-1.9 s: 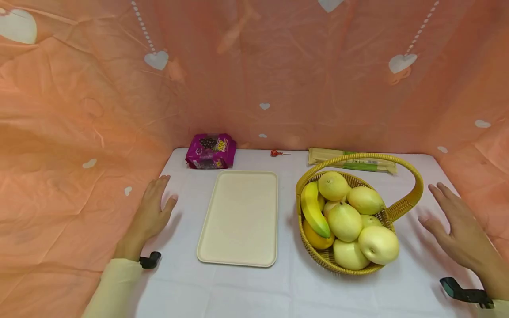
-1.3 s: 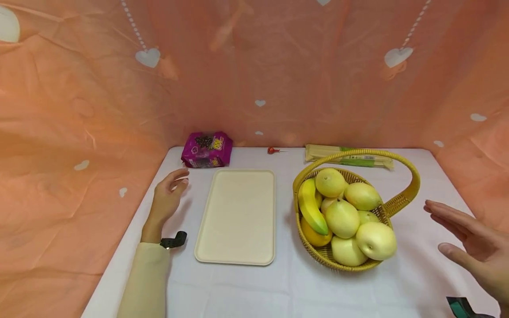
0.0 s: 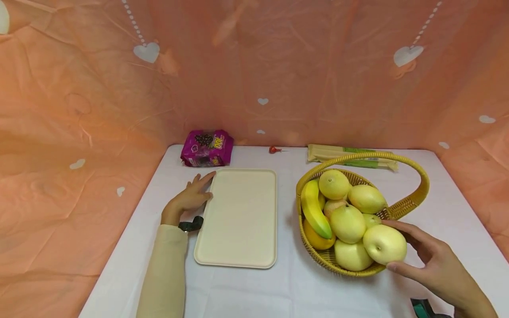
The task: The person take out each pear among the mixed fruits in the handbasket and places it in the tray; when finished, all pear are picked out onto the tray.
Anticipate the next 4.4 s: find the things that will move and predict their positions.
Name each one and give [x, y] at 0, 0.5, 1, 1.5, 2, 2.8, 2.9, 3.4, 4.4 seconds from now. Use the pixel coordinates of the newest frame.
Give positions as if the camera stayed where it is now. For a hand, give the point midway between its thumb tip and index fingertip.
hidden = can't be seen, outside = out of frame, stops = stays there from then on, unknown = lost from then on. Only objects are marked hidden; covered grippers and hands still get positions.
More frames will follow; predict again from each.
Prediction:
pale yellow pear: [385, 245] [391, 227] [367, 215] [365, 214] [338, 208] [232, 187] [224, 181] [221, 178] [226, 176]
right hand: [384, 243] [389, 230] [364, 214] [368, 212] [340, 211] [230, 186] [222, 180] [218, 176] [220, 172]

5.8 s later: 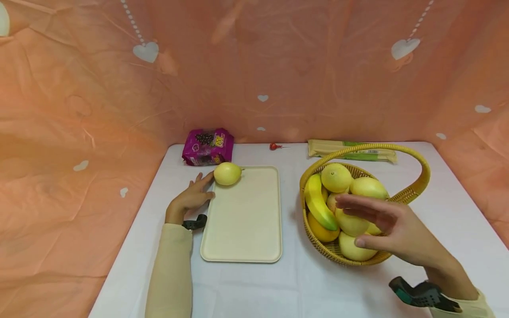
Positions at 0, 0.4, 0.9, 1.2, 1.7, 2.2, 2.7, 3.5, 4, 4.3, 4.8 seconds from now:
pale yellow pear: [352, 220] [352, 220] [352, 220] [352, 220] [352, 216] [354, 216] [308, 201] [244, 178] [238, 170] [243, 171] [253, 171]
right hand: [346, 221] [387, 219] [366, 216] [358, 213] [351, 214] [351, 214] [308, 201] [241, 176] [233, 168] [239, 169] [250, 168]

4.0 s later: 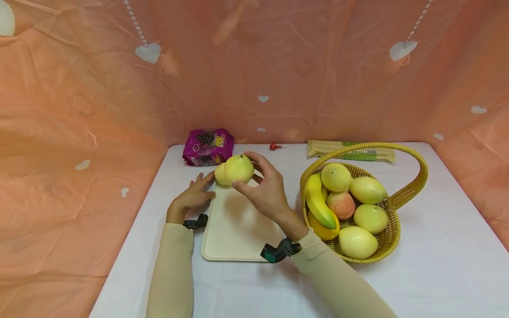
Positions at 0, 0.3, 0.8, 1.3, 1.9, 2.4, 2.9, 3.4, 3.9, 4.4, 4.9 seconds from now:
pale yellow pear: [239, 170] [244, 171] [254, 170] stops
yellow wicker basket: [352, 212] [352, 212] [352, 212] [352, 212] [352, 212] [352, 212] [355, 213] [371, 208] stops
right hand: [235, 167] [240, 169] [251, 167] [251, 168] [252, 171] [254, 173] [261, 179] [278, 211] [346, 239] [382, 186] [358, 173]

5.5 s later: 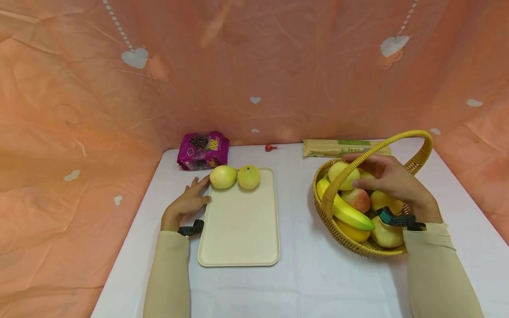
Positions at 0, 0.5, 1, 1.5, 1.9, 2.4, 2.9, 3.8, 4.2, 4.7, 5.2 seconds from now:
pale yellow pear: [344, 176] [342, 175] [346, 174] [372, 187] [385, 207] [343, 215] [278, 215] [224, 198] [221, 199] stops
right hand: [347, 173] [338, 177] [344, 175] [375, 185] [389, 206] [348, 214] [278, 215] [222, 196] stops

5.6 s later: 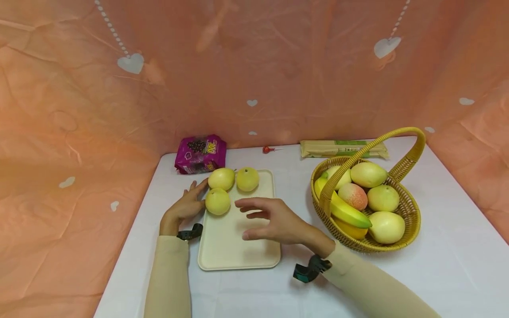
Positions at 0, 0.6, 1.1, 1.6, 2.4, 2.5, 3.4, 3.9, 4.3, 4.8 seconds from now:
pale yellow pear: [386, 227] [386, 227] [386, 227] [386, 227] [385, 229] [384, 230] [383, 229] [388, 220] [395, 208] [370, 216]
right hand: [236, 220] [336, 239] [384, 220] [387, 225] [376, 229] [375, 229] [374, 228] [380, 219] [396, 209] [374, 215]

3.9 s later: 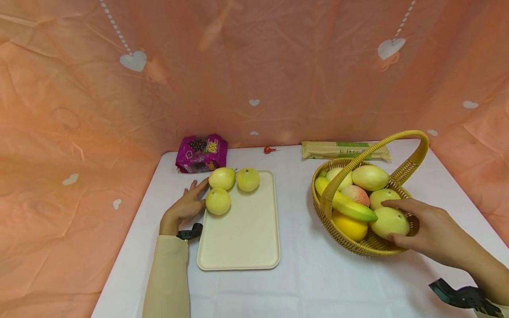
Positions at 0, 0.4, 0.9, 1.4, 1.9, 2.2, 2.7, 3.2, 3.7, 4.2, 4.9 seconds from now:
pale yellow pear: [390, 223] [397, 212] [372, 219] [316, 228] [272, 218] [256, 212] [245, 203] stops
right hand: [381, 222] [398, 212] [376, 218] [318, 227] [271, 215] [255, 209] [244, 200] [241, 202] [239, 199] [251, 204] [330, 238]

